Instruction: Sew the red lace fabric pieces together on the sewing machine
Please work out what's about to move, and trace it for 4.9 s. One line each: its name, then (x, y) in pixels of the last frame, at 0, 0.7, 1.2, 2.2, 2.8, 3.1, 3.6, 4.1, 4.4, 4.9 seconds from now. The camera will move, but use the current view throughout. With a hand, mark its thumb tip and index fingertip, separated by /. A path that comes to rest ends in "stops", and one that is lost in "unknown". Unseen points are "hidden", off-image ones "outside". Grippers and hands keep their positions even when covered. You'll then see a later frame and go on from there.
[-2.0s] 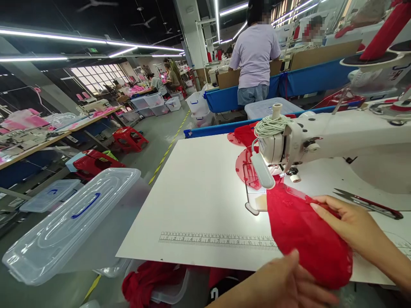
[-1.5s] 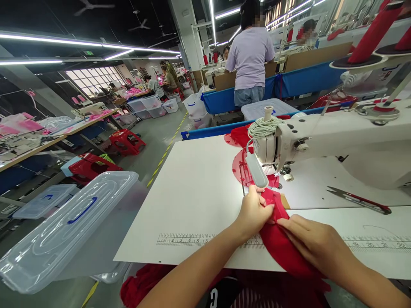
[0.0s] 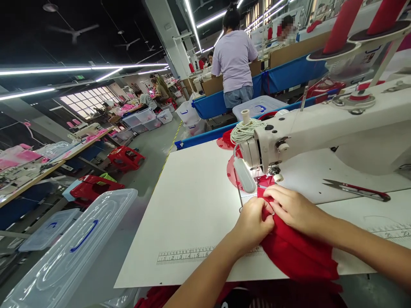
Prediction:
red lace fabric piece: (292, 240) (291, 233) (289, 231) (288, 232) (287, 231) (286, 232) (289, 231) stops
left hand: (266, 220)/(267, 217) (257, 201)/(261, 206) (249, 201)/(258, 197) (247, 202)/(257, 200) (246, 203)/(256, 200) (246, 203)/(257, 196) (264, 206)/(263, 205) (276, 219)/(263, 194) (275, 217)/(263, 194) (273, 213)/(262, 193)

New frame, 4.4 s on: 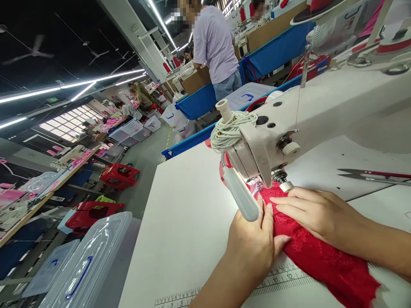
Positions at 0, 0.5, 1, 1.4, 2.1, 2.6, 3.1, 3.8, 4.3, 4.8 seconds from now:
red lace fabric piece: (315, 250) (312, 248) (310, 246) (309, 243) (309, 243) (305, 240) (302, 236) (297, 234) (294, 231) (285, 215)
left hand: (293, 238)/(270, 203) (287, 230)/(268, 201) (282, 224)/(266, 198) (291, 232)/(270, 200) (308, 254)/(274, 209) (299, 247)/(271, 206) (287, 231)/(265, 199) (294, 240)/(266, 196) (279, 250)/(279, 263) (282, 242)/(284, 249)
right hand: (288, 213)/(274, 209) (287, 208)/(274, 205) (293, 201)/(271, 201) (289, 206)/(270, 202) (296, 210)/(288, 221) (294, 210)/(283, 217) (294, 201)/(280, 211) (295, 202)/(272, 205) (321, 219)/(277, 211) unknown

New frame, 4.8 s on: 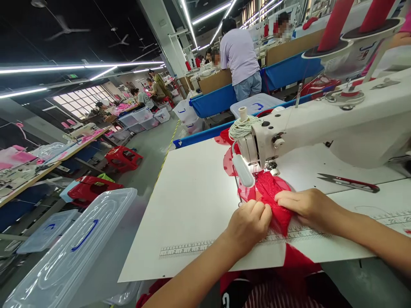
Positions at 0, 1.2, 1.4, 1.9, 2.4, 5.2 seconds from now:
red lace fabric piece: (270, 195) (271, 180) (273, 180) (274, 180) (274, 189) (273, 196)
left hand: (264, 211)/(265, 218) (270, 199)/(259, 196) (265, 193)/(258, 199) (263, 192)/(253, 197) (252, 189)/(257, 195) (273, 223)/(262, 194)

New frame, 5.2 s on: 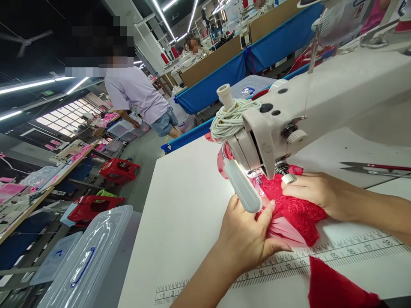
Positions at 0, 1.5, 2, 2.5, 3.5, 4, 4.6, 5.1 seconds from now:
red lace fabric piece: (290, 208) (288, 206) (289, 206) (287, 204) (284, 200) (284, 199) (277, 201) (279, 195)
sheer red mesh fabric piece: (221, 163) (221, 163) (221, 163) (221, 163) (218, 149) (217, 155) stops
left hand: (299, 255)/(273, 203) (297, 235)/(267, 196) (296, 236)/(266, 193) (289, 227)/(263, 189) (227, 157)/(224, 154) (288, 236)/(284, 242) (273, 230)/(277, 238) (296, 234)/(289, 229)

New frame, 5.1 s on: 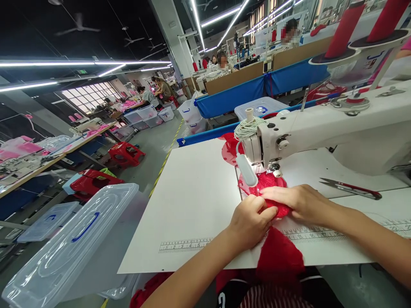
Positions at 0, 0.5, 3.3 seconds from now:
left hand: (274, 213)/(271, 213) (257, 202)/(261, 208) unknown
right hand: (290, 202)/(267, 202) (288, 203)/(267, 199) (282, 180)/(272, 179)

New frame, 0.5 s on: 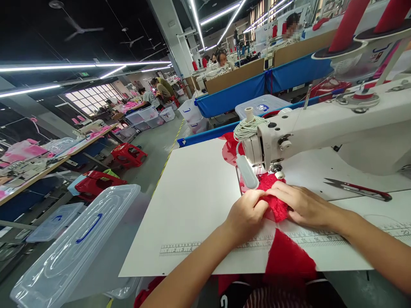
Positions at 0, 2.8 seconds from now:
red lace fabric piece: (270, 193) (267, 186)
right hand: (291, 205)/(269, 201) (284, 181)/(274, 181)

